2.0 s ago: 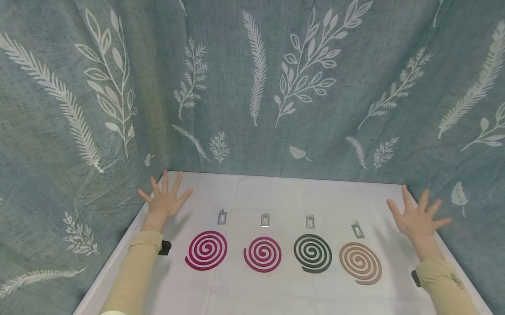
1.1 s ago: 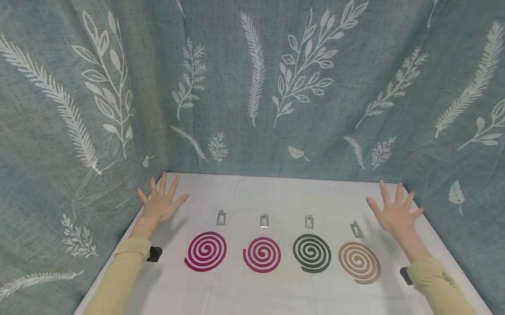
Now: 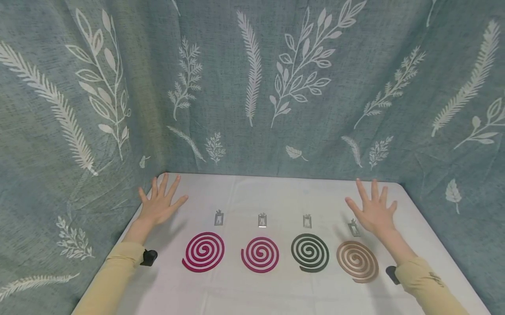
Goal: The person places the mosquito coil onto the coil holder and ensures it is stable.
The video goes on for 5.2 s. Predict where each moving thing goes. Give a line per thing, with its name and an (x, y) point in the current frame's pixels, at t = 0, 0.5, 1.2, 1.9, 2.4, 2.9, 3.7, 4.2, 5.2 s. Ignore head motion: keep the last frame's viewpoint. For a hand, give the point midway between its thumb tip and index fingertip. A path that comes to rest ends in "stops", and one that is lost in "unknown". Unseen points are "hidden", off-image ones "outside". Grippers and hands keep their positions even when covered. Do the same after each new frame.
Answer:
left hand: (176, 185) (178, 186) (178, 190) (180, 192) (180, 196) (183, 204) (188, 224) (185, 234) (185, 240)

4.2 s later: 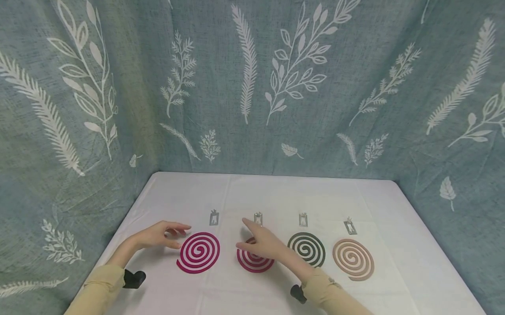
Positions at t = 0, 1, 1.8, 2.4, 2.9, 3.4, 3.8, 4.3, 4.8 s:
large magenta mosquito coil: (199, 252) (199, 252) (199, 253) (200, 252) (200, 253) (200, 252) (201, 250) (201, 248) (202, 240)
right hand: (231, 228) (210, 245) (210, 247) (210, 248) (210, 246) (211, 246) (211, 245) (211, 242) (211, 234)

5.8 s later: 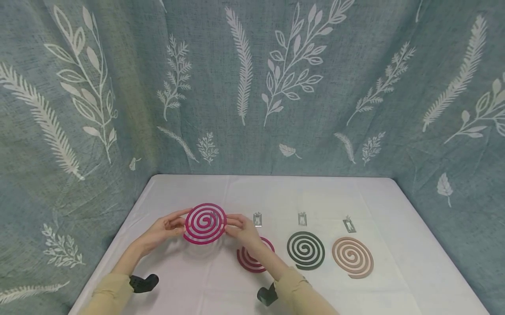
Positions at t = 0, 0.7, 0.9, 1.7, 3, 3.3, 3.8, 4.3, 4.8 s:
large magenta mosquito coil: (205, 223) (210, 215) (211, 212) (214, 207) (215, 205) (215, 205) (215, 206) stops
left hand: (182, 217) (185, 211) (186, 209) (189, 209) (192, 209) stops
right hand: (217, 219) (219, 213) (219, 212) (221, 209) (222, 207) (222, 208) (222, 208) stops

